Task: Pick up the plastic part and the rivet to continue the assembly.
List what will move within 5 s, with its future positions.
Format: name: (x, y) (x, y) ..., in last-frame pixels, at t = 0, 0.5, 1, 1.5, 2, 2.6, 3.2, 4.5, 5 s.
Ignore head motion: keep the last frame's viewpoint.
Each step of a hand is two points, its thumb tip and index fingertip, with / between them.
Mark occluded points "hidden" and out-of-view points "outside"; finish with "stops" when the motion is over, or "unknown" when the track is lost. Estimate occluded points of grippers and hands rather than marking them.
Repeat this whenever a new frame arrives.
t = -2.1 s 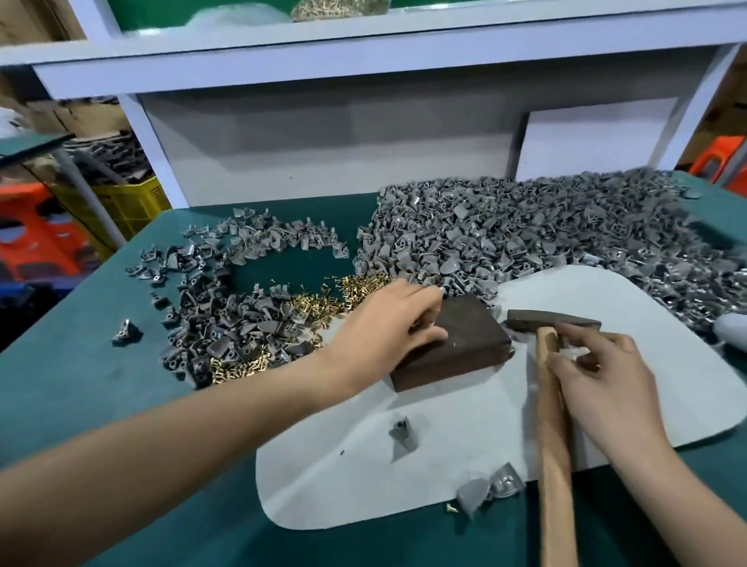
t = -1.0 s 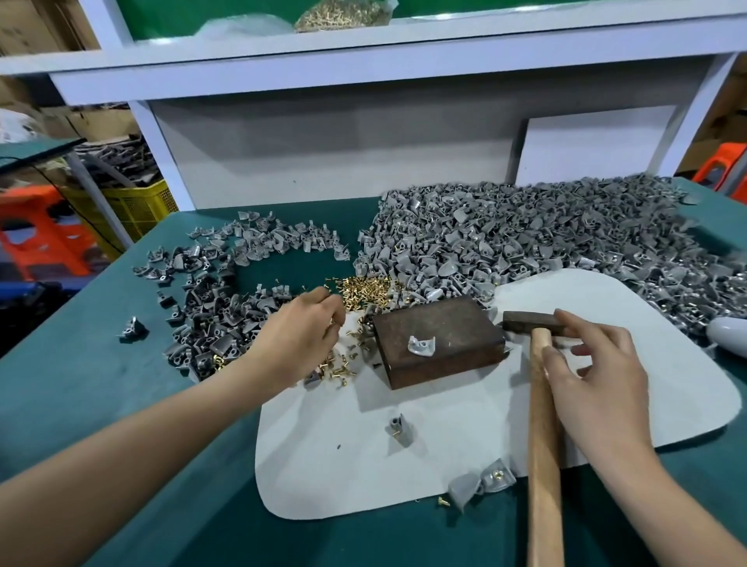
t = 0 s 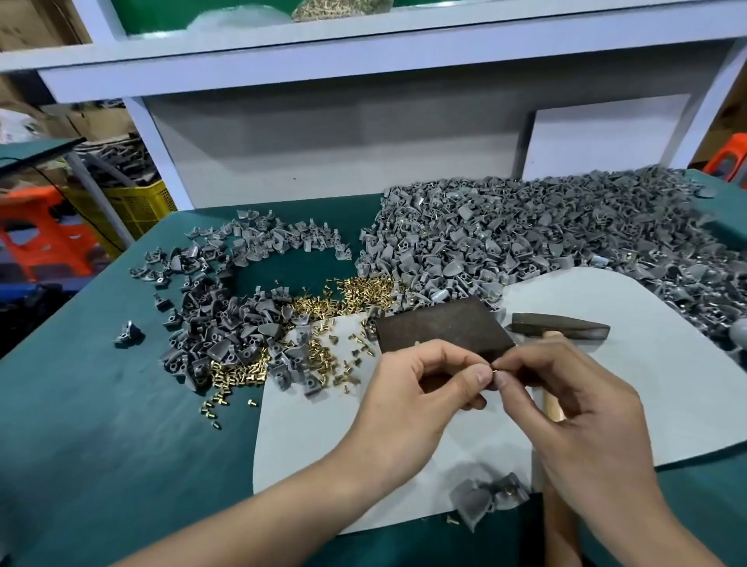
brass rivet: (491, 373) (489, 374) (446, 336) (432, 348) (425, 351) (430, 349) hidden (435, 358) (435, 357)
left hand: (489, 371)/(496, 377) (427, 367)/(425, 326) (429, 356)/(440, 329) (422, 341)/(424, 337) (423, 340)/(419, 341) (425, 347)/(425, 338) (436, 359)/(432, 323) (447, 370)/(436, 332) (445, 368)/(435, 333)
right hand: (487, 377)/(491, 375) (490, 382)/(496, 380) (446, 336)/(446, 337) (433, 349)/(433, 349) (424, 346)/(424, 345) (425, 348)/(427, 348) (432, 363)/(433, 358) stops

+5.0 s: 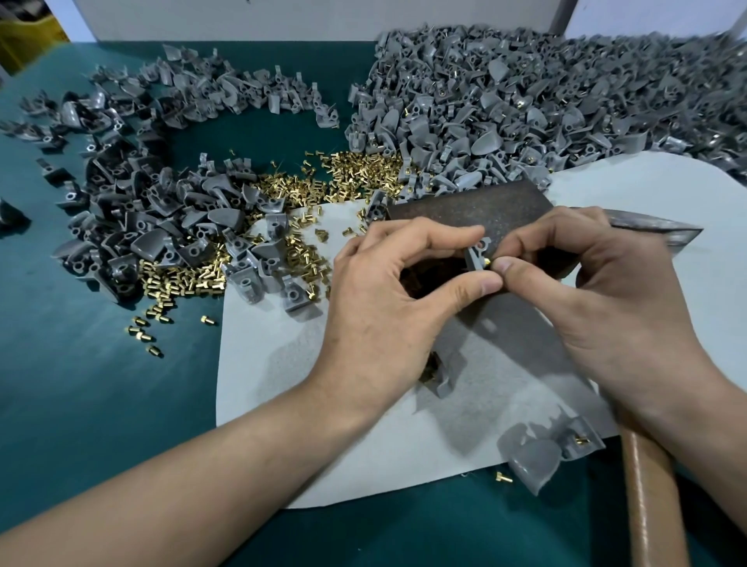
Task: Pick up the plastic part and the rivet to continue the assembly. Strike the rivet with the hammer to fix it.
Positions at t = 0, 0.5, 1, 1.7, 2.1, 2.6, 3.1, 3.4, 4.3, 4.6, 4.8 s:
wooden-handled hammer: (642, 433) (642, 433) (642, 433) (642, 433) (642, 433) (642, 433) (642, 433) (642, 433) (626, 352) (718, 328) outside
gray plastic part: (479, 254) (479, 254) (477, 253) (479, 254) (476, 253) (475, 253) (477, 255) (479, 255) (456, 250) (483, 259) (475, 254)
brass rivet: (487, 262) (487, 263) (488, 262) (487, 263) (485, 263) (486, 262) (487, 264) (489, 264) (466, 248) (491, 254) (479, 247)
left hand: (515, 278)/(496, 225) (513, 281)/(494, 229) (509, 279)/(492, 231) (511, 278)/(498, 224) (511, 273)/(496, 226) (511, 274)/(492, 229) (512, 276)/(497, 229) (511, 280)/(495, 230) (482, 270)/(456, 234) (477, 257)/(464, 230) (457, 255)/(463, 248)
right hand: (478, 269)/(491, 269) (486, 270)/(491, 270) (477, 268)/(486, 272) (485, 266)/(486, 270) (486, 265)/(485, 267) (486, 266)/(484, 263) (475, 272)/(487, 267) (472, 272)/(490, 266) (579, 316)/(639, 313) (649, 278)/(643, 272) (681, 245)/(677, 165)

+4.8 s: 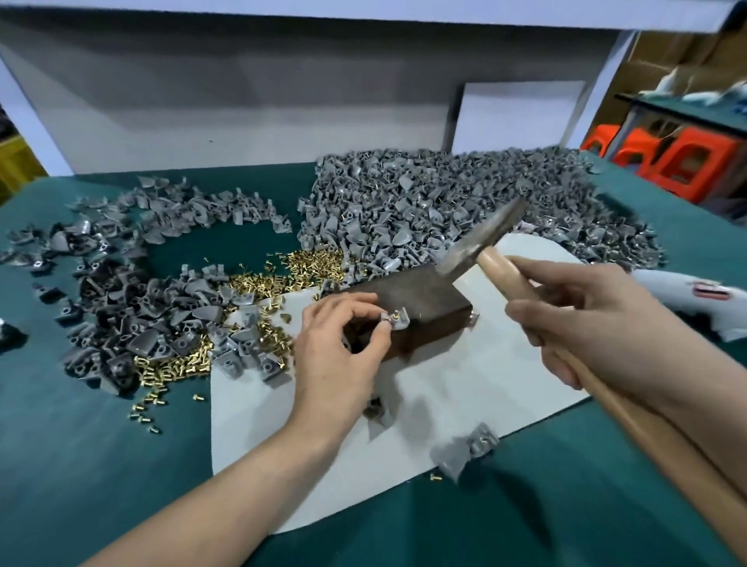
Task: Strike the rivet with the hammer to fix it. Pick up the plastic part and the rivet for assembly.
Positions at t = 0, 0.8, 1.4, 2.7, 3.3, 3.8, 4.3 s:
wooden-handled hammer: (554, 339) (493, 272) (515, 347) (514, 397) stops
gray plastic part: (397, 319) (390, 314) (376, 315) (380, 322) (375, 315) (379, 311) (380, 310)
brass rivet: (394, 316) (369, 301) (369, 301) (377, 297) (380, 313) (385, 310) (385, 308)
left hand: (386, 321)/(388, 316) (375, 319)/(376, 322) (364, 309)/(367, 313) (378, 305)/(388, 303) (371, 305)/(379, 290) (375, 309)/(379, 290) (377, 305)/(381, 299)
right hand: (502, 302)/(483, 261) (458, 273)/(436, 234) (474, 287)/(471, 269) (376, 301)/(374, 295) (378, 313)/(377, 314) (385, 312)/(386, 315) (383, 310)/(385, 315)

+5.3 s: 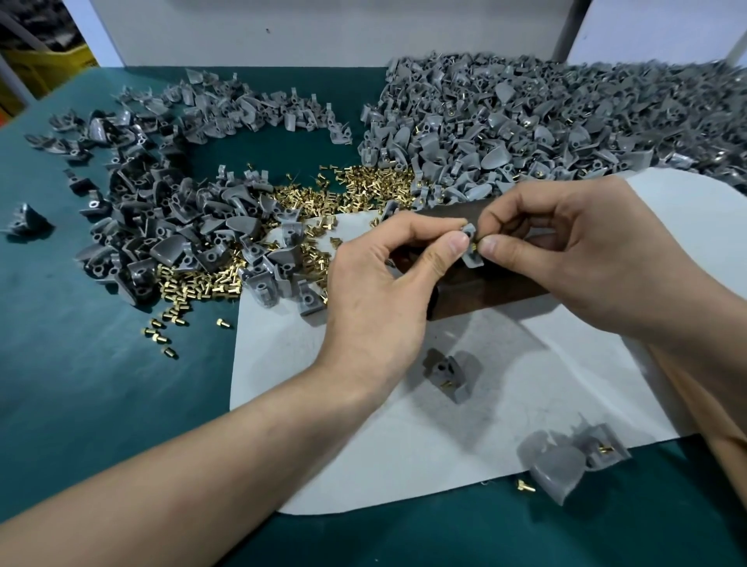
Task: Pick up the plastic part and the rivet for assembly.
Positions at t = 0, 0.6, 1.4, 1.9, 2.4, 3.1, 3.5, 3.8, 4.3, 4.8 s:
left hand: (466, 237)/(476, 225) (469, 232)/(477, 224) (470, 234)/(481, 226) (473, 237)/(481, 230) (472, 237)/(482, 225) (478, 243)/(486, 226) (491, 243)/(478, 208) (497, 260)/(479, 200) (508, 268)/(492, 214) (515, 271)/(494, 218)
right hand: (467, 248)/(476, 253) (478, 251)/(477, 249) (471, 256)/(480, 254) (469, 258)/(485, 255) (475, 256)/(488, 259) (478, 257)/(483, 260) (489, 256)/(481, 252) (482, 247)/(483, 247) (494, 250)/(492, 254) (490, 249)/(489, 255)

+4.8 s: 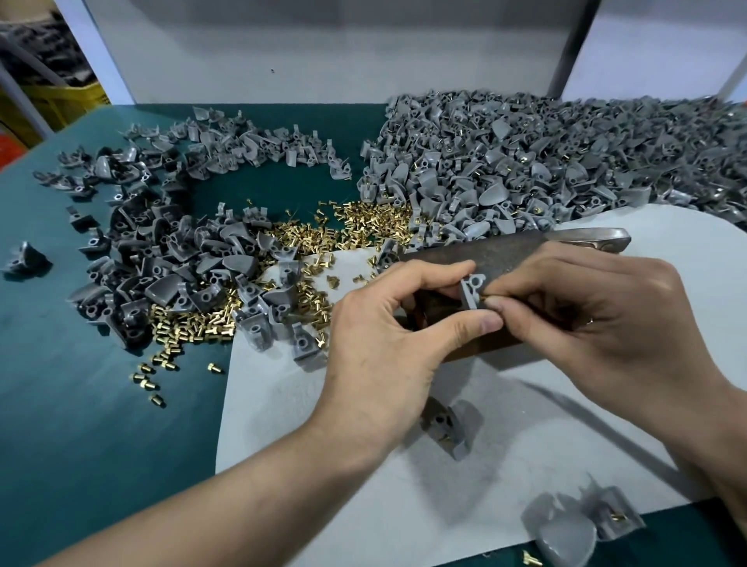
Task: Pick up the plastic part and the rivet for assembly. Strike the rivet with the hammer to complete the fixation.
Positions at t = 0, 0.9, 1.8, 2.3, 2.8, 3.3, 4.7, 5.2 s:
wooden-handled hammer: (589, 241) (589, 241) (589, 241) (679, 387) outside (742, 358) (688, 348) outside
gray plastic part: (473, 291) (475, 290) (491, 291) (495, 299) (483, 303) (484, 300) (489, 305) (500, 301)
brass rivet: (482, 298) (484, 297) (499, 287) (494, 294) (482, 295) (483, 294) (488, 302) (496, 298)
left hand: (513, 322)/(491, 265) (513, 319)/(491, 268) (474, 295)/(488, 271) (490, 294)/(492, 275) (467, 293)/(478, 282) (466, 297)/(478, 297) (471, 299)/(484, 308) (483, 300)/(490, 305)
right hand: (487, 294)/(487, 299) (488, 305)/(478, 297) (499, 280)/(498, 280) (608, 337)/(633, 332) outside (681, 348)/(605, 275) (631, 313)/(594, 296) outside

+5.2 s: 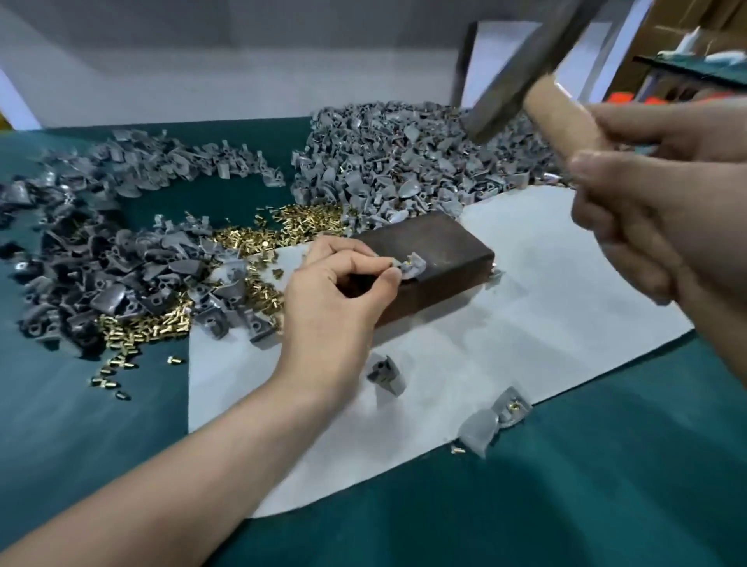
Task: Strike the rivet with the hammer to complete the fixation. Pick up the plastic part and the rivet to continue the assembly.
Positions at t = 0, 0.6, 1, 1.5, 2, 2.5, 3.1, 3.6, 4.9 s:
wooden-handled hammer: (607, 181) (531, 267) (500, 269) (489, 228) (601, 294) (559, 303) (546, 304) stops
gray plastic part: hidden hidden hidden hidden hidden hidden hidden (382, 210) (431, 221)
left hand: (398, 268)/(401, 270) (401, 271)/(401, 277) (399, 275)/(398, 277) (392, 278)/(390, 274) (392, 279)/(385, 280) (323, 91)/(313, 107) (190, 218)/(189, 221) (388, 209)/(382, 206) (459, 172)/(441, 106)
right hand: (567, 156)/(554, 168) (521, 251)/(474, 252) (508, 267)/(444, 252) (473, 209)/(435, 176) (558, 239)/(549, 248) (546, 271)/(550, 252) (527, 277)/(539, 254) (527, 275)/(537, 251) (449, 208)/(452, 194)

